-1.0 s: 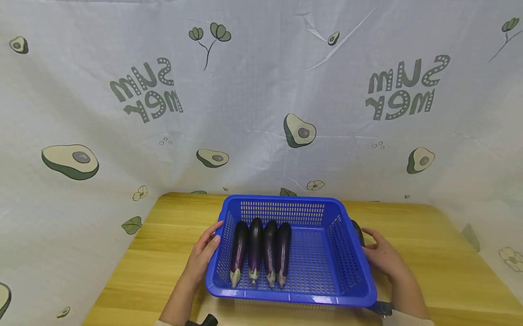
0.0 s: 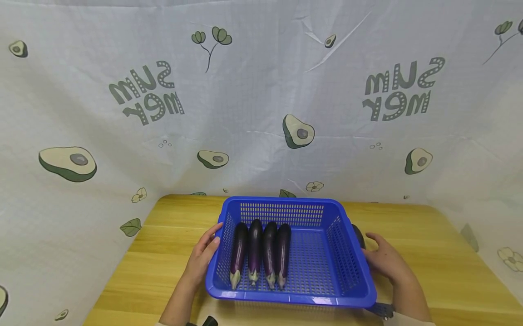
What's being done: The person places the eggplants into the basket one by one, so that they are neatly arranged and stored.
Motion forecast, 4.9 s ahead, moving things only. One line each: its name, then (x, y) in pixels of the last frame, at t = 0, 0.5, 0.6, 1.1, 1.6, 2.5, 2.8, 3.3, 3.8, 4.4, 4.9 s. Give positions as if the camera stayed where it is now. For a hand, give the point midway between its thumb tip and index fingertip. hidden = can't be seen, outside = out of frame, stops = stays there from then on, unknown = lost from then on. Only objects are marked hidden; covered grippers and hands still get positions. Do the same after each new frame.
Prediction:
slender dark purple eggplant: (360, 240) (366, 244) (368, 244) (383, 248) (386, 234) (304, 224) (297, 235) (297, 246) (296, 250) stops
right hand: (373, 242) (381, 243) (384, 243) (401, 234) (403, 216) (309, 207) (302, 220) (302, 229) (304, 234) (304, 236) (309, 227)

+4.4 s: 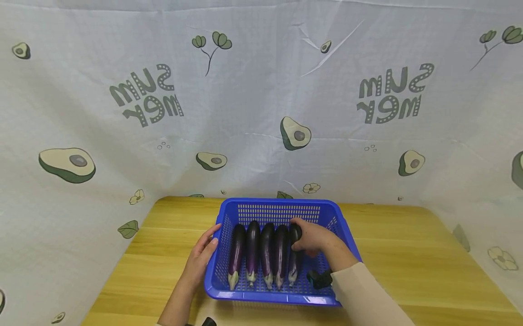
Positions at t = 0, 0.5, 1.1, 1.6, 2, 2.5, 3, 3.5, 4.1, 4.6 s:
plump purple eggplant with green stem: hidden hidden hidden hidden hidden hidden hidden hidden (369, 248) (384, 234)
right hand: (301, 237) (306, 227) (370, 206) (391, 236) (365, 246) (356, 243) (355, 243) (359, 249) (386, 234) (407, 215)

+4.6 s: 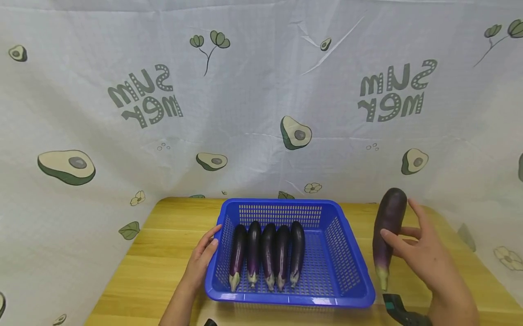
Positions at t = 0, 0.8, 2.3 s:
plump purple eggplant with green stem: (387, 235) (314, 232) (313, 252)
right hand: (410, 215) (322, 212) (323, 233)

